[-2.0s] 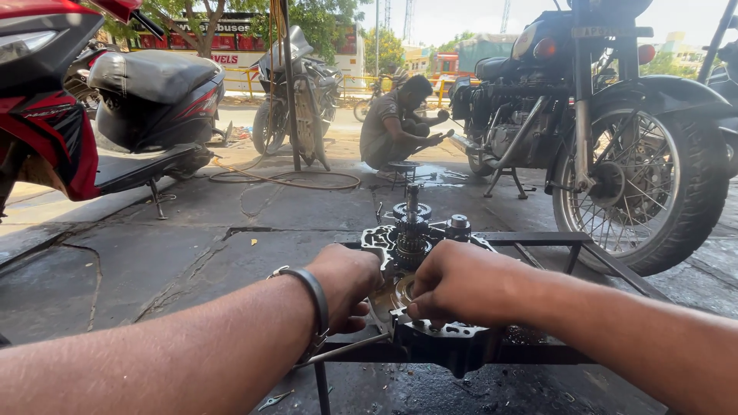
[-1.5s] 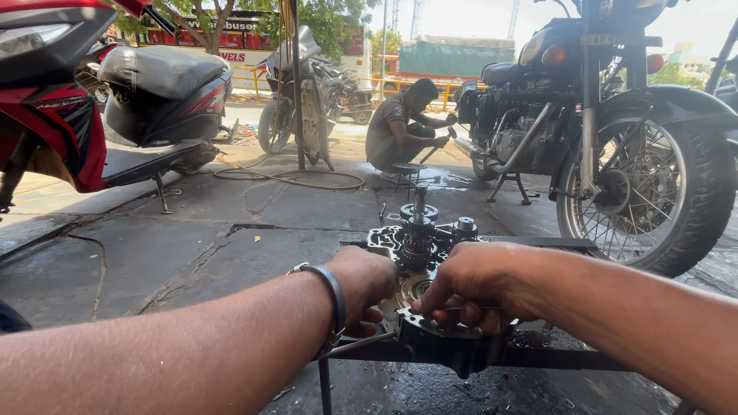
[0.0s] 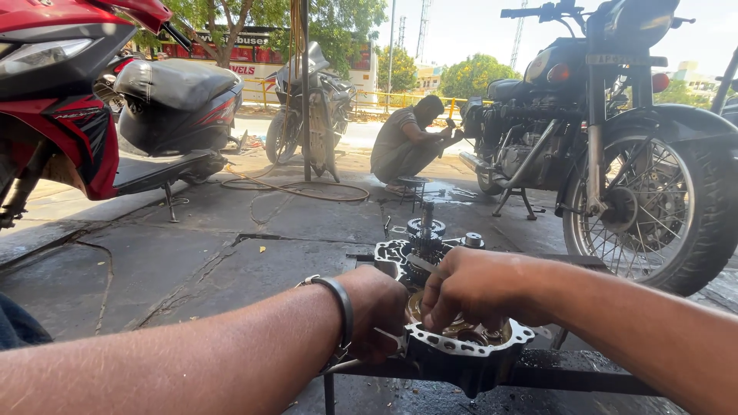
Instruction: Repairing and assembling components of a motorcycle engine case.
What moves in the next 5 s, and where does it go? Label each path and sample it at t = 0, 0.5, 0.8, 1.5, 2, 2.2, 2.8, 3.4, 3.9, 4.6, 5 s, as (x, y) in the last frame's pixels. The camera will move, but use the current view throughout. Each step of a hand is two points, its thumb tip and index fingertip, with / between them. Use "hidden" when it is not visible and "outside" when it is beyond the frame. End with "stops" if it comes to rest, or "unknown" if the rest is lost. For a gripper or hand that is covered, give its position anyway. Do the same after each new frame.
flat metal scraper blade: (423, 265) (426, 310) (416, 326) (418, 304) (418, 290) (419, 285) (431, 307) (443, 329) stops
left hand: (405, 319)/(401, 331) (404, 328)/(415, 327) (402, 330)/(417, 329) (404, 332)/(415, 335) (402, 324)/(404, 332) (407, 330)/(406, 338) (419, 338)/(417, 335) (421, 326)/(410, 331) (421, 326)/(412, 329) (423, 332)/(409, 332) (421, 337)/(410, 338)
right hand: (430, 322)/(433, 325) (435, 313)/(436, 310) (439, 321)/(445, 334) (438, 309)/(447, 308) (429, 286)/(423, 286) (432, 288)/(434, 289) (452, 307)/(474, 323) (469, 329)/(483, 345) (469, 328)/(472, 339) (473, 330)/(476, 343) (469, 333)/(476, 345)

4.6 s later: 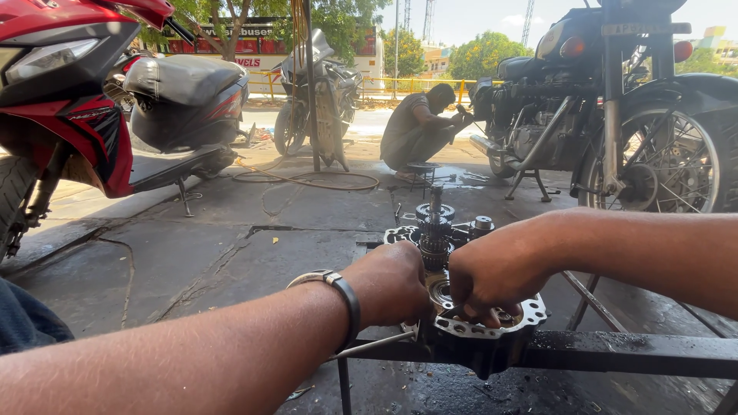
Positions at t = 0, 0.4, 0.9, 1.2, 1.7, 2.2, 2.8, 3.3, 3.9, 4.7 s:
flat metal scraper blade: (450, 314) (452, 314) (450, 312) (444, 313) (430, 295) (423, 302) (419, 307) (413, 278) (432, 295) (461, 322)
left hand: (429, 313)/(415, 314) (427, 318)/(416, 319) (429, 316)/(421, 313) (424, 316)/(419, 312) (415, 313)/(415, 315) (405, 309)/(403, 310) (403, 307)/(396, 311) (398, 288)/(391, 288) (401, 312)/(399, 316) (443, 328)/(423, 325)
right hand: (479, 310)/(482, 322) (475, 312)/(483, 324) (468, 311)/(479, 323) (462, 310)/(473, 322) (439, 292)/(457, 302) (431, 296)/(437, 292) (434, 301)/(438, 308) (427, 281)/(432, 296) (470, 331)/(470, 324) (461, 319)/(457, 309)

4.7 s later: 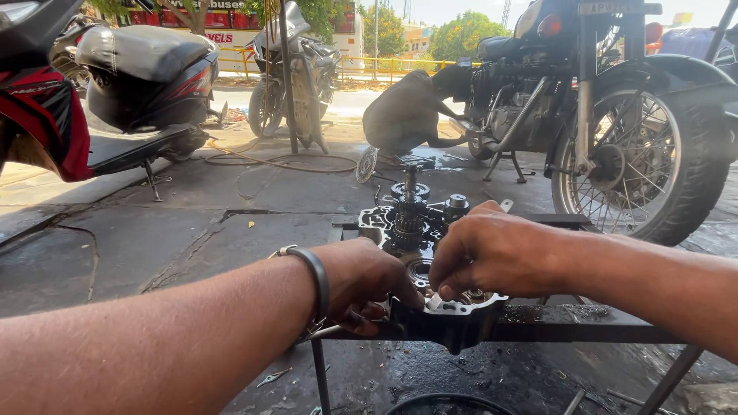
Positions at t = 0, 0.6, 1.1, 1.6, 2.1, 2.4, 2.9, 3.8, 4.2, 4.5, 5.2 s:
flat metal scraper blade: (438, 299) (439, 301) (447, 283) (448, 300) (439, 295) (451, 298) (443, 290) (448, 271) (455, 253) (451, 291) (434, 288)
left hand: (421, 305)/(401, 304) (420, 303)/(415, 291) (434, 309)/(432, 303) (425, 301)/(414, 300) (427, 280)/(420, 289) (428, 293)/(424, 300) (423, 298)/(422, 293) (411, 273)/(405, 281) (408, 266)/(408, 276) (405, 269)/(406, 278) (407, 287)/(418, 284)
right hand: (439, 295)/(435, 286) (439, 292)/(434, 286) (457, 278)/(453, 268) (451, 295)/(458, 292) (444, 284)/(445, 280) (456, 289)/(461, 296) (460, 286)/(462, 286) (449, 305)/(460, 327) (462, 288)/(461, 287) (492, 307)/(464, 299) (474, 282)/(446, 284)

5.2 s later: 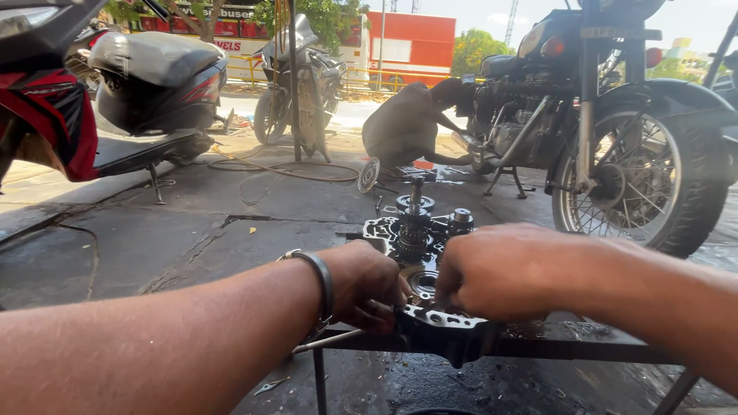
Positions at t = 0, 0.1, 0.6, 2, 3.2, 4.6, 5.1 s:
flat metal scraper blade: (433, 305) (430, 304) (418, 301) (429, 309) stops
left hand: (406, 302)/(416, 299) (408, 301)/(417, 299) (410, 295)/(415, 295) (411, 318)/(419, 308) (409, 325)/(419, 315) (410, 326)/(418, 314) (410, 320)/(419, 310)
right hand: (472, 300)/(445, 301) (460, 294)/(443, 294) (417, 293)/(416, 294) (444, 302)/(470, 312) (445, 311)/(471, 317) (455, 312)/(472, 323) (444, 308)/(471, 324)

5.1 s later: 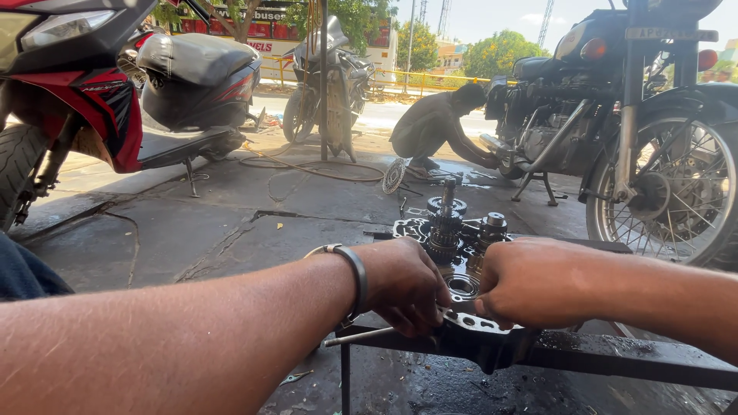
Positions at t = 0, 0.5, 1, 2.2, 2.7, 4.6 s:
flat metal scraper blade: (464, 307) (458, 311) (453, 314) (534, 358) (534, 360) (576, 330)
left hand: (441, 319)/(449, 310) (441, 323)/(448, 315) (433, 328)/(445, 318) (444, 321)/(454, 312) (451, 317)/(449, 310) outside/(524, 403)
right hand: (477, 309)/(505, 327) (473, 314)/(507, 340) (480, 318)/(504, 344) (470, 323)/(491, 343) (480, 328)/(491, 348) (590, 353)/(562, 337)

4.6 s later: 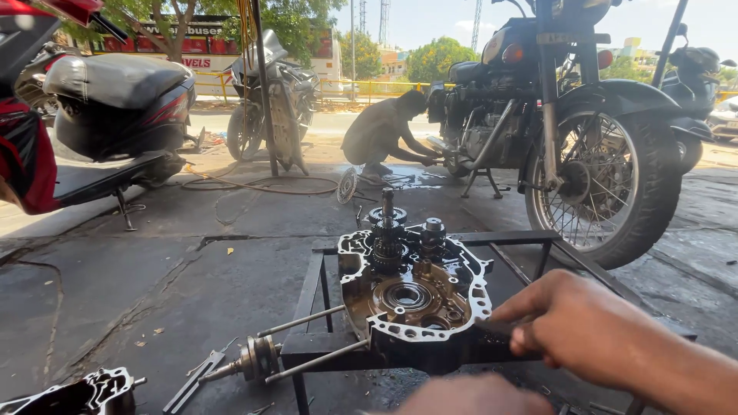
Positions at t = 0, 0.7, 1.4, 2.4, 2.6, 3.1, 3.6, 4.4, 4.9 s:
flat metal scraper blade: (498, 327) (478, 309) hidden hidden (524, 318) (488, 318) (478, 314) (526, 315) (560, 316)
left hand: outside/(456, 407) (439, 324)/(438, 326) (444, 314)/(428, 319) (451, 318)/(435, 322) (447, 315)/(433, 320) (444, 319)/(434, 312) (441, 331)/(432, 316) (436, 338)/(434, 335) (441, 350)/(436, 329)
right hand: (509, 348)/(488, 335) (507, 318)/(495, 313) (493, 306)/(493, 303) (484, 312)/(476, 317) (485, 312)/(489, 320) (500, 317)/(495, 318) (485, 315)/(488, 314) (481, 300)/(472, 308) (483, 309)/(487, 312)

